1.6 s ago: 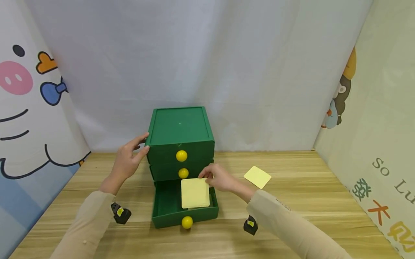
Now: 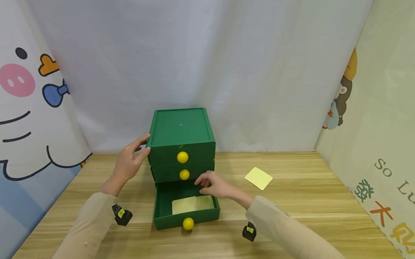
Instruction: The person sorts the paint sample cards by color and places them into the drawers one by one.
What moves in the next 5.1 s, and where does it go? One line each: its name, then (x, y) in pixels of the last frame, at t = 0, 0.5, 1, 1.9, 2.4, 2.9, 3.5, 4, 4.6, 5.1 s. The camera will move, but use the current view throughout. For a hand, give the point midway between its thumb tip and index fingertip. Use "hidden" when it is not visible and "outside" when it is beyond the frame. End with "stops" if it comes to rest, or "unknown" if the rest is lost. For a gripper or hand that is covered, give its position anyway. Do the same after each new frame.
pale yellow paint sample card: (259, 178) (259, 178) (259, 178) (259, 184) (255, 183) (230, 184) (196, 191) (181, 201) (175, 206) (174, 207)
right hand: (196, 185) (231, 168) (256, 173) (259, 176) (257, 171) (232, 170) (203, 176) (190, 187) (184, 192) (180, 195)

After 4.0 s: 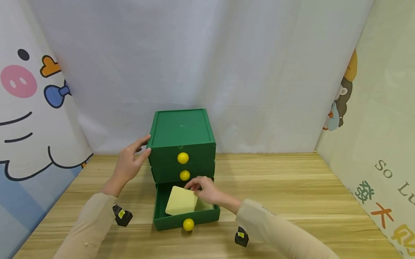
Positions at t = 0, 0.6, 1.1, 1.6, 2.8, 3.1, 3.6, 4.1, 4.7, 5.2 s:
pale yellow paint sample card: (182, 201) (176, 206) (174, 207) (173, 208) (174, 208) (174, 208) (174, 208) (174, 208) (174, 208) (174, 199)
green drawer with yellow knob: (187, 209) (187, 209) (187, 209) (187, 209) (187, 209) (187, 209) (187, 209) (187, 209) (187, 208) (187, 200)
right hand: (190, 187) (185, 193) (181, 195) (179, 195) (188, 214) (188, 226) (191, 226) (189, 224) (188, 219) (188, 210)

